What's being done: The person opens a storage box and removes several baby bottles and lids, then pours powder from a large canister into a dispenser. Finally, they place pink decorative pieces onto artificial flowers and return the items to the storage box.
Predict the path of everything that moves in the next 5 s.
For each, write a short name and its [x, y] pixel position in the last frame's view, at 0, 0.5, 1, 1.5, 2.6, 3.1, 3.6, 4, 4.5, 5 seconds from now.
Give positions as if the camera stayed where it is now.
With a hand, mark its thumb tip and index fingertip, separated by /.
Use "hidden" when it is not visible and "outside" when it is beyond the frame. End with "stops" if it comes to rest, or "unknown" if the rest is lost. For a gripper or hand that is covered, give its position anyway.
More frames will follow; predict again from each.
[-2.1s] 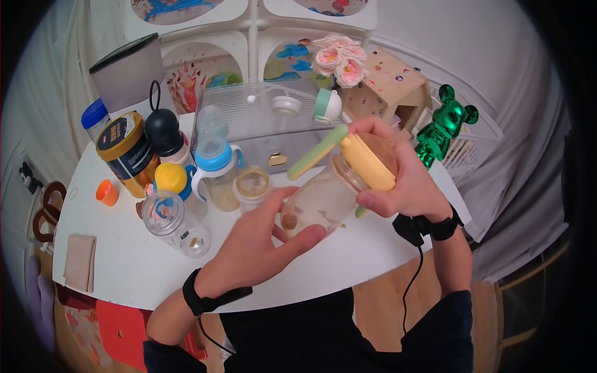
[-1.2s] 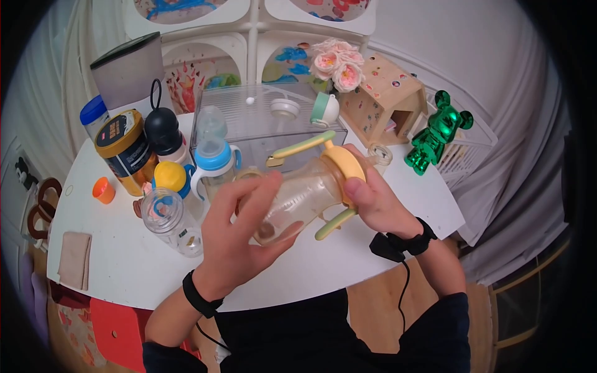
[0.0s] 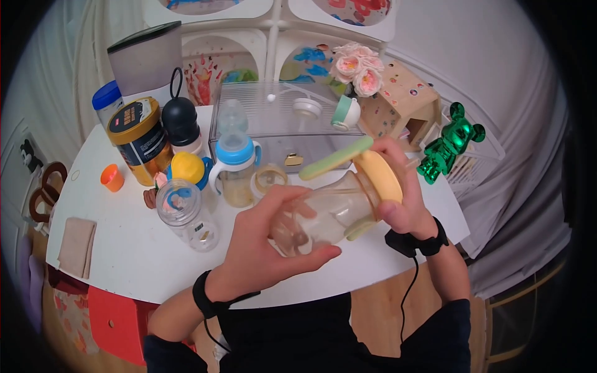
yellow straw lid with green handles: [381, 177] [411, 135] [439, 95] [433, 105] [394, 154] [415, 167] [374, 186] [385, 176] [376, 189] [375, 167]
narrow amber bottle body: [322, 214] [336, 231] [319, 225] [315, 188] [315, 188] [315, 188] [315, 188] [315, 188] [315, 188] hidden
wide amber bottle body: [388, 173] [388, 173] [388, 173] [388, 173] [384, 175] [378, 200] [315, 207] [316, 201] [307, 204] [318, 195]
left hand: [330, 246]/[310, 195] [335, 264]/[308, 234] [316, 252]/[287, 226] [305, 236]/[278, 247] [304, 242]/[284, 250] [349, 259]/[333, 218] [269, 209]/[296, 190] [312, 252]/[285, 163] [268, 234]/[285, 170] [314, 235]/[291, 168]
right hand: [367, 212]/[360, 150] [394, 160]/[392, 119] [425, 98]/[432, 89] [419, 111]/[434, 101] [383, 168]/[399, 151] [390, 193]/[398, 153] [342, 230]/[353, 163] [345, 231]/[361, 151] [347, 233]/[356, 155] [350, 199]/[353, 146]

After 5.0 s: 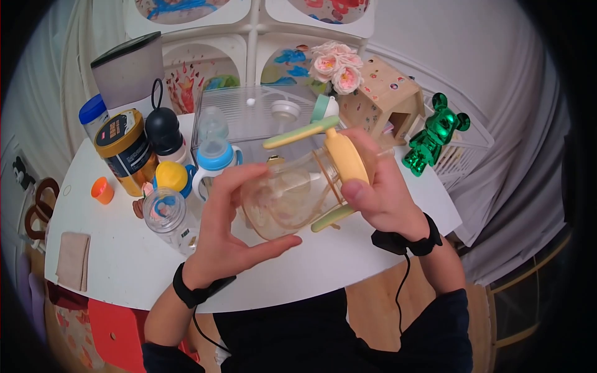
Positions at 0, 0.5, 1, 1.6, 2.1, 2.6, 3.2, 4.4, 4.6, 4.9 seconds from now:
yellow straw lid with green handles: [350, 163] [351, 166] [345, 179] [341, 169] [337, 165] [349, 156] [317, 183] [340, 164] [337, 165] [336, 168]
wide amber bottle body: [291, 194] [296, 203] [282, 211] [286, 199] [278, 192] [286, 186] [277, 225] [264, 199] [274, 197] [274, 195]
left hand: [294, 234]/[265, 170] [305, 261]/[279, 170] [267, 243]/[277, 186] [300, 234]/[260, 166] [297, 229]/[255, 178] [284, 222]/[249, 174] [296, 232]/[260, 179] [271, 232]/[258, 176] [278, 230]/[267, 167] [269, 217]/[290, 201]
right hand: [325, 196]/[328, 143] [330, 199]/[333, 145] [325, 221]/[320, 149] [316, 190]/[323, 155] [315, 190]/[324, 150] [326, 178]/[325, 147] [295, 224]/[300, 162] [312, 197]/[306, 154] [314, 169]/[304, 160] [309, 182]/[303, 173]

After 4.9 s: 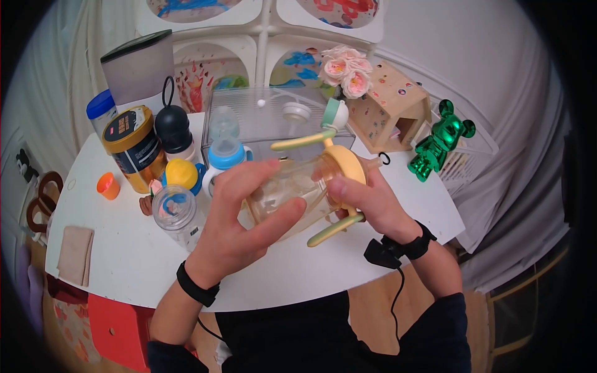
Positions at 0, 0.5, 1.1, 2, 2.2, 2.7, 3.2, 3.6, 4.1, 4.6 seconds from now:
yellow straw lid with green handles: [348, 171] [366, 169] [370, 177] [360, 174] [362, 171] [361, 177] [371, 184] [400, 143] [379, 161] [375, 159]
wide amber bottle body: [289, 195] [299, 192] [298, 191] [295, 191] [298, 195] [297, 191] [300, 210] [358, 162] [363, 176] [360, 176]
left hand: [280, 217]/[303, 202] [296, 235]/[270, 162] [285, 236]/[272, 164] [293, 249]/[282, 172] [294, 245]/[265, 154] [298, 233]/[258, 155] [302, 260]/[274, 171] [280, 221]/[269, 168] [287, 211]/[261, 174] [287, 214]/[249, 179]
right hand: [323, 184]/[315, 175] [330, 193]/[330, 152] [333, 207]/[336, 149] [328, 208]/[332, 154] [328, 203]/[331, 151] [326, 211]/[333, 152] [331, 216]/[330, 150] [377, 151]/[386, 128] [364, 174]/[385, 162] [361, 173]/[382, 155]

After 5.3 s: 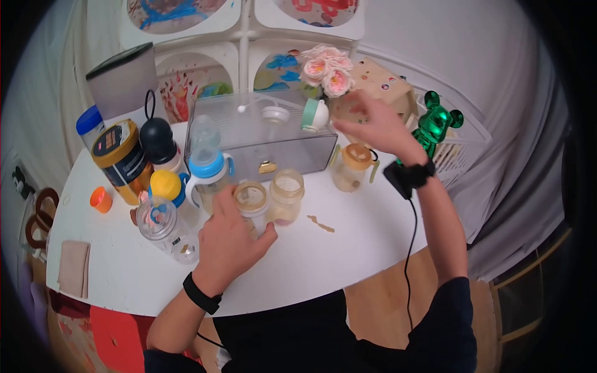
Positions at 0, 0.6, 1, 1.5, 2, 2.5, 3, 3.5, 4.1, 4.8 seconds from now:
green and white domed straw lid: [315, 115] [327, 86] [263, 70] [153, 168] [185, 160] [232, 184] [244, 191] [238, 183] [245, 196] [246, 182]
tall clear printed bottle body: [169, 228] [169, 228] [169, 228] [169, 224] [191, 205] [213, 233] [225, 228] [230, 225] [233, 231] [230, 220]
left hand: [265, 225]/[230, 185] [268, 226]/[232, 188] [252, 264]/[214, 221] [194, 245]/[155, 206] [221, 228]/[202, 156] [244, 246]/[234, 171] [254, 244]/[239, 172] [257, 241]/[233, 171] [260, 248]/[241, 177] [260, 229]/[238, 174]
right hand: [335, 126]/[349, 99] [315, 90]/[329, 74] [269, 98]/[248, 42] [162, 197]/[157, 142] [206, 198]/[163, 128] [262, 218]/[203, 156] [234, 178]/[232, 140] [234, 197]/[238, 141] [260, 227]/[210, 177] [232, 194]/[230, 124]

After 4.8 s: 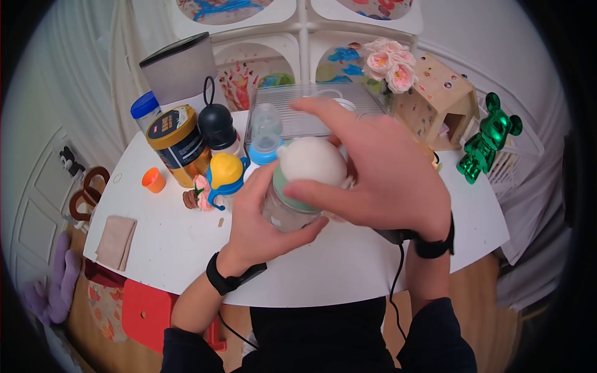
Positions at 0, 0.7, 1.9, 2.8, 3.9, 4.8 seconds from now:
narrow amber bottle body: [346, 198] [346, 198] [346, 198] [346, 198] [348, 191] [368, 187]
green and white domed straw lid: [311, 173] [316, 185] [184, 178] [191, 177] [222, 172] [222, 172]
tall clear printed bottle body: [287, 211] [290, 217] [206, 226] [215, 212] [255, 198] [255, 198]
pale blue bottle top with clear cap: [267, 119] [267, 119] [267, 119] [267, 119] [268, 122] [335, 170]
left hand: [317, 223]/[301, 164] [314, 226]/[299, 166] [224, 211]/[191, 174] [225, 210]/[194, 174] [283, 122]/[258, 111] [349, 167]/[324, 156]
right hand: [294, 184]/[296, 111] [294, 186]/[310, 130] [412, 68]/[409, 57] [341, 144]/[347, 144] [346, 215]/[347, 178] [354, 208]/[354, 169]

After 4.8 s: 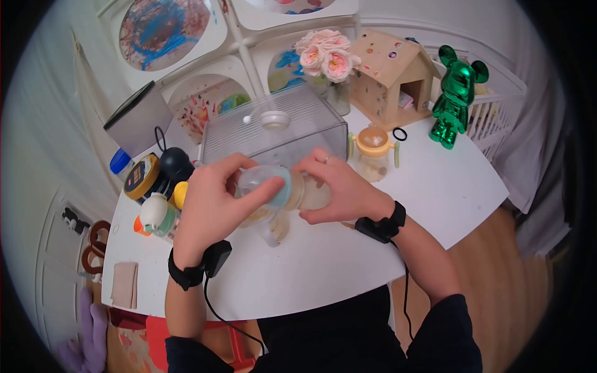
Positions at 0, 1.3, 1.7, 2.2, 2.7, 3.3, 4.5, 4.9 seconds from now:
narrow amber bottle body: [311, 191] [304, 197] [307, 198] [309, 199] [311, 201] [315, 210] [326, 178] [324, 190]
pale blue bottle top with clear cap: [265, 186] [261, 196] [263, 197] [264, 197] [265, 202] [271, 214] [291, 173] [313, 163]
left hand: [273, 181]/[252, 175] [270, 210]/[259, 171] [273, 219]/[263, 176] [276, 221]/[270, 177] [283, 229]/[270, 186] [282, 246]/[282, 191] [269, 134]/[264, 111] [281, 136]/[281, 117]
right hand: [303, 215]/[294, 176] [297, 215]/[289, 178] [301, 216]/[291, 179] [301, 218]/[293, 183] [305, 221]/[293, 183] [312, 236]/[304, 206] [313, 198]/[314, 163] [312, 196]/[319, 168]

